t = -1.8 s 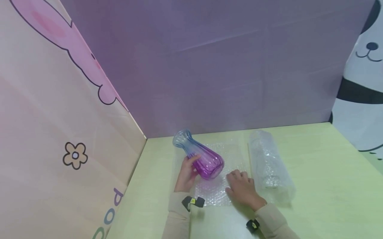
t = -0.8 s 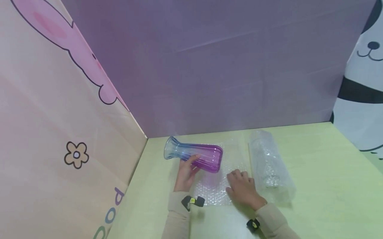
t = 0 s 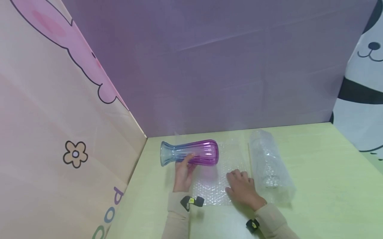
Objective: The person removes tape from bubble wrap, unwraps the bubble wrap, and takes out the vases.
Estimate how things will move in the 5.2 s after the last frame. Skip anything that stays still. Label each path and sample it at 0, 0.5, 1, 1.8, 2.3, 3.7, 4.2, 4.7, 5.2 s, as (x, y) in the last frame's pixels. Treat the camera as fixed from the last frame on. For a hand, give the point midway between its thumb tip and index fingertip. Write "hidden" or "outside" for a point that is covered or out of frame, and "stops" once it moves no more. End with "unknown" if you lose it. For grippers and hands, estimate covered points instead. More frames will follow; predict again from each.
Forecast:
blue and purple glass vase: (191, 153) (189, 153) (188, 152) (187, 150) (189, 149) (185, 143) (185, 139) (187, 138) (189, 137)
left hand: (192, 151) (189, 151) (186, 149) (183, 147) (186, 147) (185, 142) (186, 137) (189, 136) (191, 135)

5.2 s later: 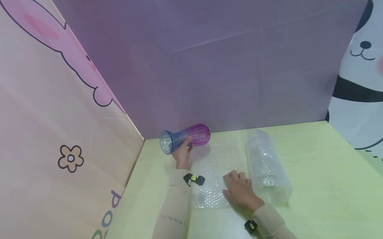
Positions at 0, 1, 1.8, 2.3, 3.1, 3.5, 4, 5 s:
blue and purple glass vase: (186, 138) (188, 138) (190, 139) (191, 138) (193, 134) (195, 132) (196, 130) (203, 127)
left hand: (188, 136) (188, 136) (190, 138) (192, 137) (195, 133) (197, 132) (197, 132) (205, 129)

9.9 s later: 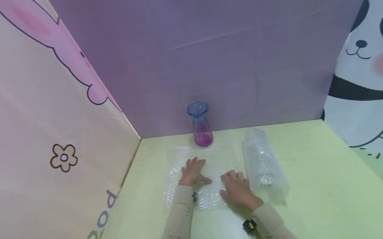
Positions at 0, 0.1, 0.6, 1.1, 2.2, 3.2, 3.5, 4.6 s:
left hand: (208, 171) (209, 170) (209, 170) (209, 170) (210, 165) (257, 169) (260, 171) (259, 173)
right hand: (221, 184) (223, 184) (237, 162) (259, 151) (260, 156) (261, 156) (262, 155) (265, 154)

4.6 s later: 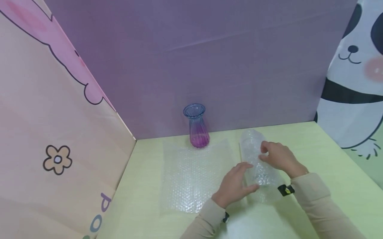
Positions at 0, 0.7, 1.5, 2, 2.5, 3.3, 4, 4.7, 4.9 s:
right hand: (262, 155) (261, 155) (262, 154) (263, 153) (264, 152) (264, 152) (267, 153) (269, 155) (270, 154)

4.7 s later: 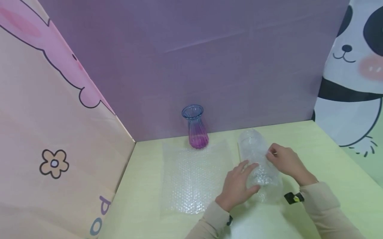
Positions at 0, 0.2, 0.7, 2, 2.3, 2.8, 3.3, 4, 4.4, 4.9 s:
taped bubble wrap sheet: (260, 166) (261, 166) (262, 166) (273, 165) (275, 165) (278, 166) stops
right hand: (268, 155) (269, 154) (274, 153) (297, 155) (303, 156) (310, 159) (316, 165) (318, 166) (319, 158) (296, 157)

